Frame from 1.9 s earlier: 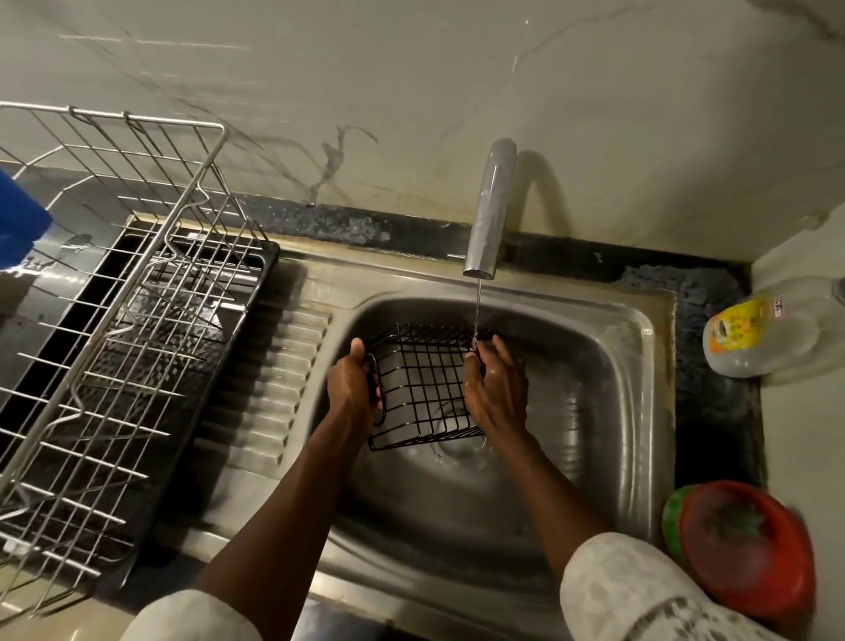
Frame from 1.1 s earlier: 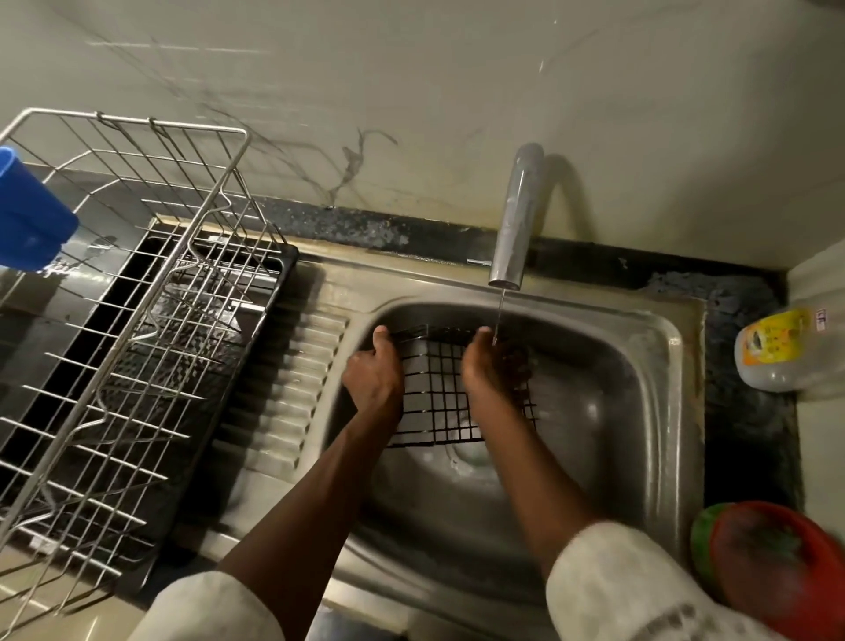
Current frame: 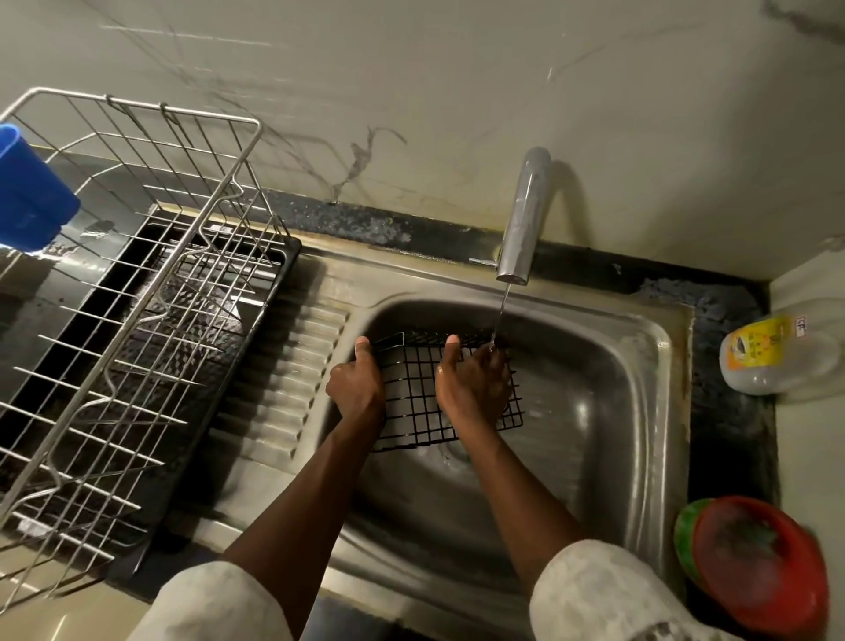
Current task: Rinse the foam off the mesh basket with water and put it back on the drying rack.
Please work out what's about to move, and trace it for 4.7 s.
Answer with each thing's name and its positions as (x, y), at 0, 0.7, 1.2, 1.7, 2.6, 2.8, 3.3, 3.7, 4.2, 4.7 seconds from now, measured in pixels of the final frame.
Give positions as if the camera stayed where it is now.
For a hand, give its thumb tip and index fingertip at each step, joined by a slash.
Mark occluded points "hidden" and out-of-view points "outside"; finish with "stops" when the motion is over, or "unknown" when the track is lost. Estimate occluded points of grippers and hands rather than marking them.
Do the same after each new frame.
black wire mesh basket: (440, 389) (443, 388) (440, 388) (442, 387) (442, 388) (443, 388) (443, 388) (442, 388) (443, 377) (454, 370)
left hand: (356, 336)/(349, 367) (358, 335)/(355, 366) (358, 336)/(355, 366) (360, 334)/(355, 364) (358, 336)/(355, 367) (358, 336)/(354, 366) (359, 335)/(353, 364) (359, 334)/(357, 366) (365, 318)/(352, 350) (373, 339)/(375, 339)
right hand: (459, 337)/(494, 342) (466, 321)/(486, 348) (465, 328)/(478, 348) (436, 334)/(478, 335) (472, 326)/(489, 352) (474, 346)/(490, 352) (471, 348)/(480, 358) (425, 346)/(459, 334) (436, 334)/(470, 326) (467, 311)/(471, 336)

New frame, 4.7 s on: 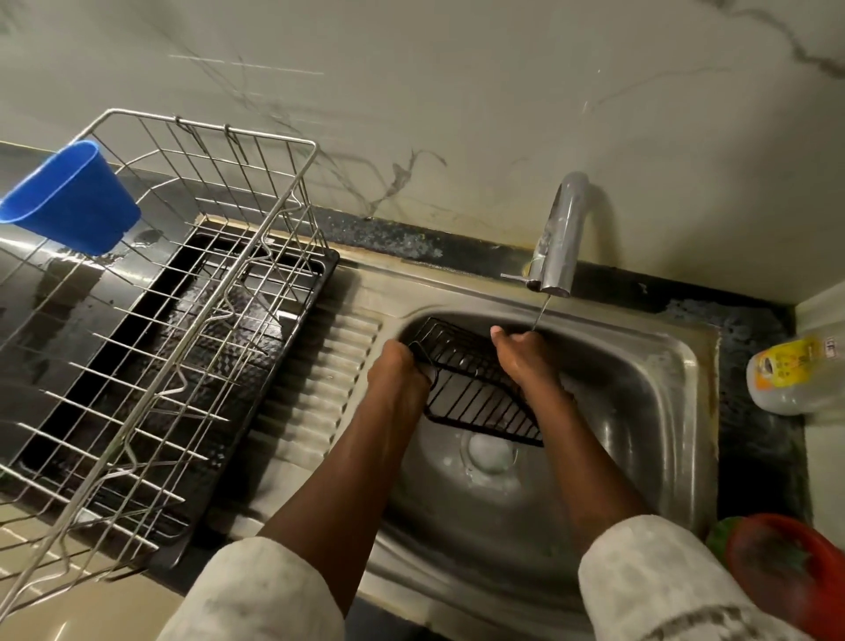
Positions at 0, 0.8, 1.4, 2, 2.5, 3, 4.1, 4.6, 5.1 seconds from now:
black wire mesh basket: (482, 381) (498, 372) (487, 394) (493, 394) (499, 391) (519, 387) (503, 372) (523, 382) (496, 385)
left hand: (407, 348)/(406, 348) (432, 337)/(445, 330) (486, 298)/(477, 349) (484, 314)/(470, 351) (495, 305)/(481, 349) (555, 320)/(543, 336) (539, 334)/(529, 333) (563, 332)/(535, 348) (438, 327)/(432, 329)
right hand: (496, 324)/(497, 349) (514, 308)/(501, 321) (497, 322)/(489, 328) (542, 328)/(547, 349) (524, 311)/(520, 338) (549, 293)/(535, 319) (539, 300)/(536, 329) (586, 286)/(554, 321) (497, 333)/(515, 323)

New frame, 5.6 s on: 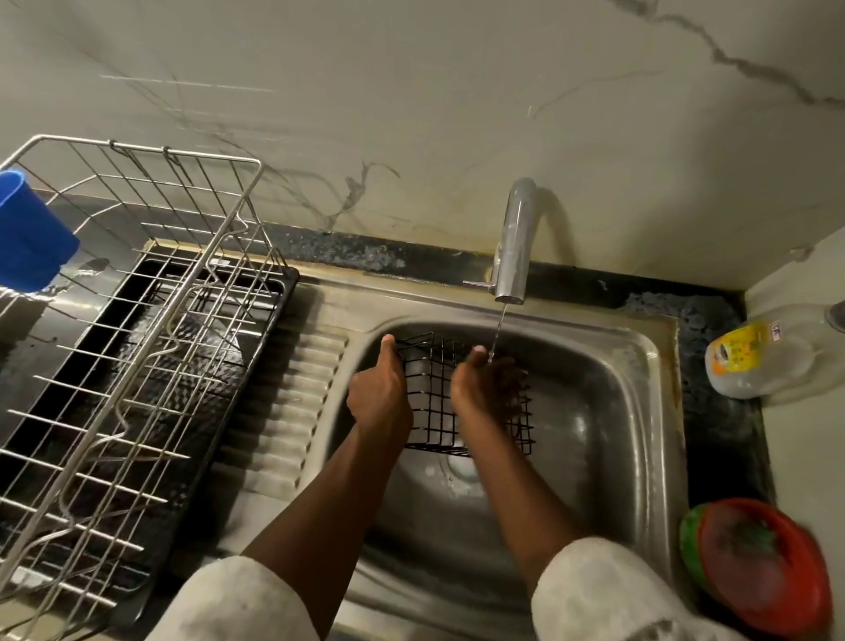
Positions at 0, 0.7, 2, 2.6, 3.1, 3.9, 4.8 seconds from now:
black wire mesh basket: (461, 397) (464, 398) (479, 389) (465, 400) (445, 396) (509, 395) (476, 394)
left hand: (389, 331)/(388, 376) (394, 330)/(389, 377) (384, 376)/(404, 379) (378, 367)/(380, 388) (357, 368)/(380, 391) (453, 347)/(447, 398) (441, 344)/(420, 370)
right hand: (488, 350)/(514, 366) (469, 339)/(499, 348) (497, 313)/(500, 361) (510, 374)/(521, 409) (509, 363)/(516, 387) (573, 366)/(579, 387) (545, 374)/(555, 371)

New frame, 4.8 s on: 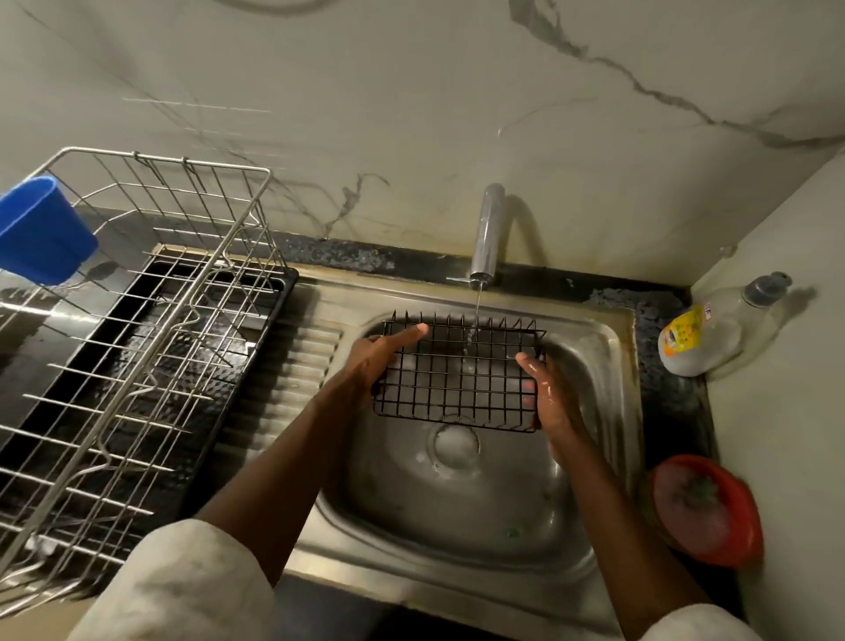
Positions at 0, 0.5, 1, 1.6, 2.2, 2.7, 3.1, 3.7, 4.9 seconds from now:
black wire mesh basket: (458, 373) (423, 364) (402, 363) (410, 342) (444, 345) (458, 341) (452, 334) (467, 366) (465, 394)
left hand: (427, 327)/(409, 351) (393, 316)/(370, 339) (370, 315)/(346, 336) (369, 305)/(359, 318) (408, 300)/(394, 329) (422, 291)/(412, 317) (416, 284)/(400, 300) (378, 299)/(406, 325) (399, 354)/(405, 380)
right hand: (517, 352)/(529, 355) (496, 345)/(484, 362) (474, 343)/(467, 347) (496, 306)/(484, 319) (529, 321)/(516, 330) (541, 322)/(530, 332) (530, 326)/(522, 327) (573, 354)/(543, 351) (538, 365)/(539, 372)

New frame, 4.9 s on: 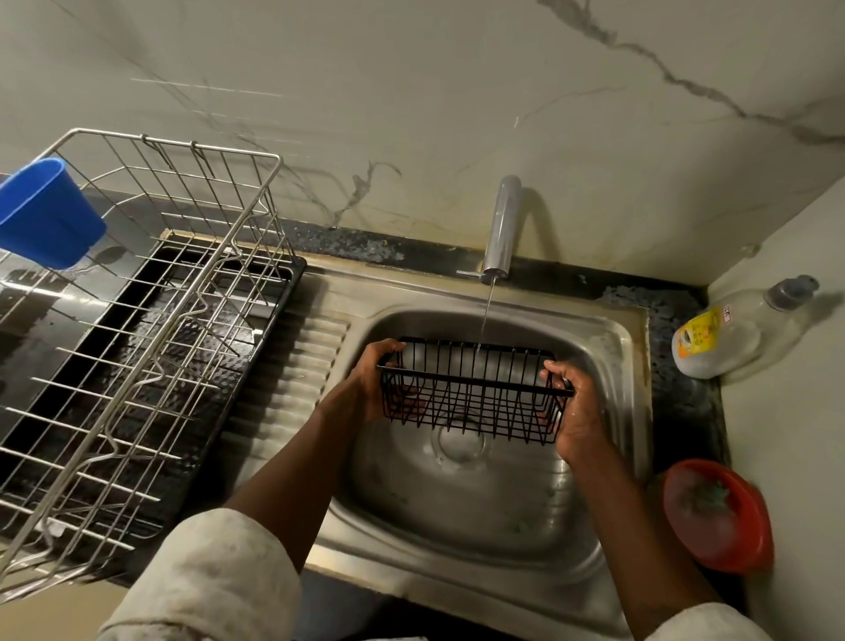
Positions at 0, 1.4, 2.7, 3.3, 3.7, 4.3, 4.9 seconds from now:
black wire mesh basket: (473, 390) (460, 395) (426, 382) (425, 385) (425, 383) (430, 382) (468, 393)
left hand: (407, 348)/(412, 374) (395, 347)/(398, 376) (357, 335)/(357, 356) (356, 337)/(356, 357) (358, 332)/(356, 353) (362, 331)/(360, 351) (402, 341)/(405, 357)
right hand: (549, 364)/(550, 371) (531, 381)/(529, 384) (500, 376)/(490, 367) (501, 381)/(492, 372) (500, 381)/(491, 373) (504, 382)/(493, 372) (539, 386)/(527, 381)

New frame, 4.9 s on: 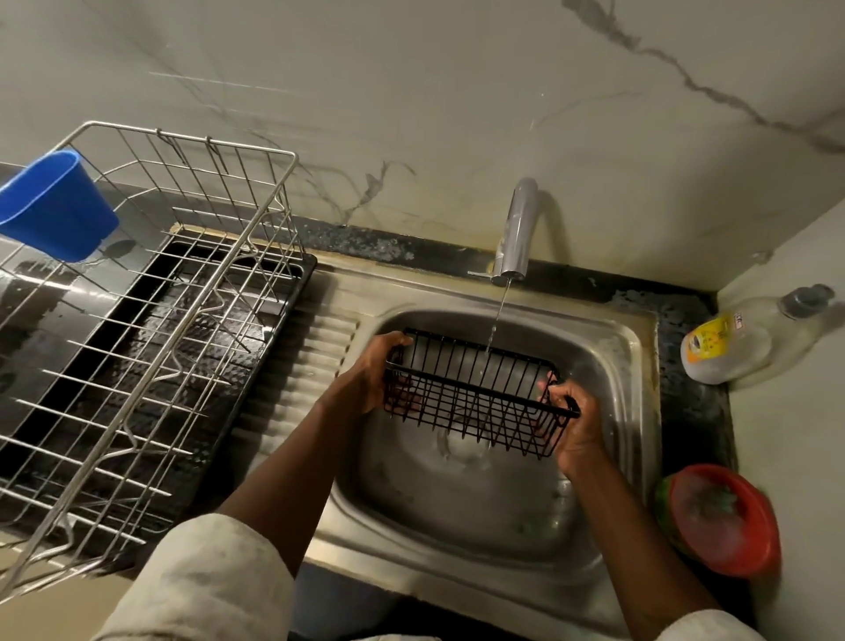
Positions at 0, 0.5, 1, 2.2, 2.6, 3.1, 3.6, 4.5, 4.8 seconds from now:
black wire mesh basket: (477, 394) (495, 404) (510, 409) (517, 397) (528, 383) (545, 383) (547, 402) (532, 351) (514, 331)
left hand: (412, 341)/(414, 357) (436, 349)/(438, 373) (452, 351)/(454, 375) (462, 368)/(464, 398) (478, 352)/(478, 386) (498, 344)/(505, 369) (493, 343)/(505, 353) (458, 316)/(467, 304) (442, 316)/(448, 301)
right hand: (548, 388)/(536, 383) (572, 400)/(563, 398) (587, 411)/(580, 407) (569, 390)/(609, 359) (573, 375)/(614, 332) (583, 383)/(630, 336) (605, 411)/(639, 380) (594, 372)/(625, 352) (588, 359)/(620, 326)

